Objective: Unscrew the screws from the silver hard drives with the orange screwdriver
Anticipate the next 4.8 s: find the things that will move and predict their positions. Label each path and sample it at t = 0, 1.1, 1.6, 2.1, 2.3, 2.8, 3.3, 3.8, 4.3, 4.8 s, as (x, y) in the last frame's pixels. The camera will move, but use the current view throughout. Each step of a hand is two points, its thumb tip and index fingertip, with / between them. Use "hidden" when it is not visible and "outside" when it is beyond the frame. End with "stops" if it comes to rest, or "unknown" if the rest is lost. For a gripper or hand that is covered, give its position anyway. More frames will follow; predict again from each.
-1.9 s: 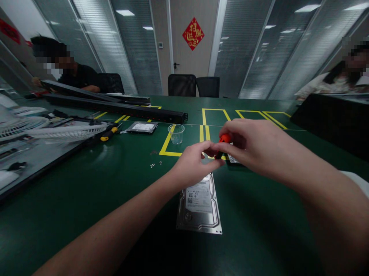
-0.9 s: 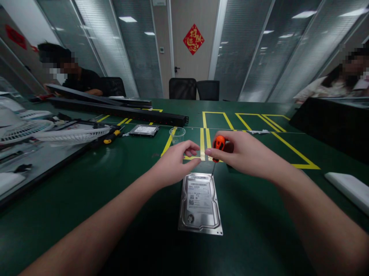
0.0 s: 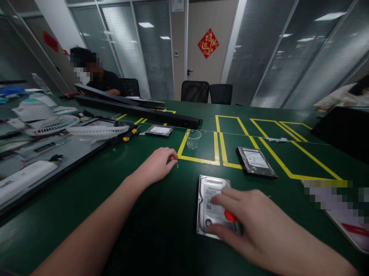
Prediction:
orange and black screwdriver: (232, 216) (250, 212) (234, 222) (234, 221) (234, 222) (234, 223) (234, 223) (233, 223) (233, 223) hidden
silver hard drive: (216, 205) (218, 200) (219, 197) stops
left hand: (177, 161)/(177, 162) (195, 178)/(194, 179) (201, 192)/(203, 194) (202, 191)/(206, 194) (203, 191)/(206, 194) (202, 193)/(206, 193) (203, 190)/(206, 194) (204, 190)/(205, 193) (205, 190)/(206, 192) (203, 186)/(205, 187)
right hand: (215, 223)/(217, 217) (230, 210)/(225, 196) (222, 224)/(213, 208) (222, 222)/(212, 204) stops

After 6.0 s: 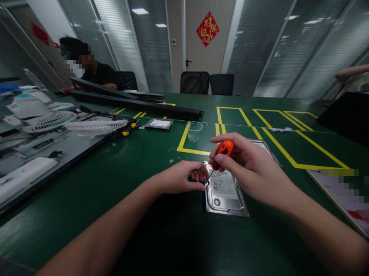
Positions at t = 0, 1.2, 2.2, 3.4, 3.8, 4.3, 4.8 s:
right hand: (216, 156)/(210, 143) (217, 147)/(210, 144) (215, 152)/(211, 147) (217, 150)/(210, 149) (212, 158)/(226, 148) (213, 156)/(221, 149) (217, 150)/(212, 147)

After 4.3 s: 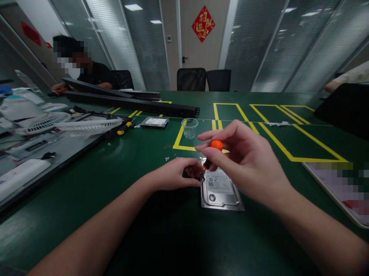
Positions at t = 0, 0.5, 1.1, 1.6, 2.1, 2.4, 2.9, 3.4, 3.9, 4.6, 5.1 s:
orange and black screwdriver: (213, 152) (210, 151) (208, 152) (209, 152) (213, 152) (208, 153) (209, 153) (217, 151) (228, 150) (247, 200) (240, 201)
left hand: (205, 187)/(202, 177) (204, 188)/(203, 176) (204, 187)/(202, 177) (204, 187)/(201, 177) (205, 187)/(203, 177) (205, 187)/(202, 177) (205, 187)/(202, 177) (205, 187)/(202, 178) (179, 155)/(178, 155) (177, 158)/(178, 158) (180, 153)/(181, 156)
right hand: (203, 151)/(211, 143) (208, 144)/(203, 142) (208, 145)/(201, 143) (210, 142)/(197, 143) (203, 152)/(207, 145) (205, 149)/(200, 146) (207, 150)/(195, 146) (200, 155)/(214, 145) (213, 156)/(216, 156) (234, 211)/(222, 179) (226, 216)/(217, 180)

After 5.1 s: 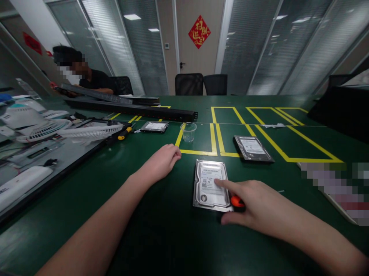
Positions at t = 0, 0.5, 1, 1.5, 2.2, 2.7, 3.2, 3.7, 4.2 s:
orange and black screwdriver: (238, 202) (248, 186) (249, 188) (244, 186) (244, 185) (244, 185) (246, 185) stops
small silver screw: hidden (226, 173) (227, 170) (227, 184) stops
left hand: (179, 156)/(180, 160) (226, 174)/(225, 176) (230, 174)/(228, 178) (195, 152)/(196, 155) (190, 150)/(190, 153) stops
right hand: (225, 217)/(216, 182) (234, 181)/(224, 178) (235, 180)/(224, 174) (237, 186)/(228, 188) (237, 185)/(226, 187) (238, 186)/(226, 188) (239, 187)/(228, 188) (238, 188)/(228, 189) (236, 185)/(230, 187)

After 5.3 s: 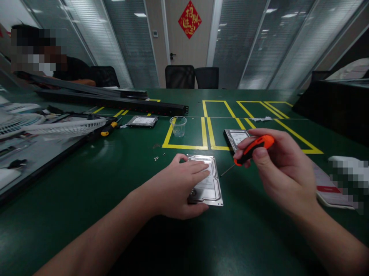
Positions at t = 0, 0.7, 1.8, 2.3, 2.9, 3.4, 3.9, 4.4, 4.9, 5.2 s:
orange and black screwdriver: (250, 150) (249, 150) (244, 151) (244, 150) (244, 150) (236, 149) (231, 147) (236, 149) stops
left hand: (207, 208)/(217, 177) (207, 208)/(216, 179) (208, 208)/(215, 178) (208, 208)/(215, 177) (208, 207)/(215, 178) (217, 188)/(219, 170) (227, 168)/(226, 163) (227, 168)/(228, 168) stops
right hand: (252, 149)/(249, 132) (249, 150)/(246, 134) (244, 151)/(240, 132) (243, 151)/(239, 133) (244, 152)/(239, 132) (232, 150)/(230, 132) (235, 137)/(224, 132) (243, 141)/(233, 131) stops

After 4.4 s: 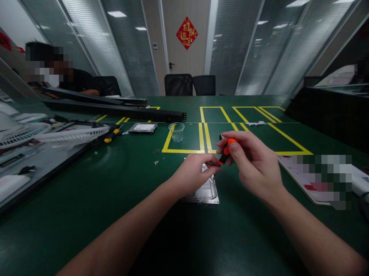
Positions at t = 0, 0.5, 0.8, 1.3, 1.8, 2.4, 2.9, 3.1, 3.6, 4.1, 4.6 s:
left hand: (221, 169)/(221, 170) (221, 170)/(221, 171) (220, 170)/(220, 172) (207, 178)/(211, 174) stops
right hand: (230, 145)/(221, 136) (229, 144)/(221, 136) (229, 145)/(221, 136) (228, 145)/(221, 136) (228, 146)/(220, 135) (222, 147)/(232, 138) (232, 143)/(221, 135) (232, 142)/(221, 135) (231, 143)/(221, 135) (232, 143)/(221, 136) (228, 145)/(221, 135)

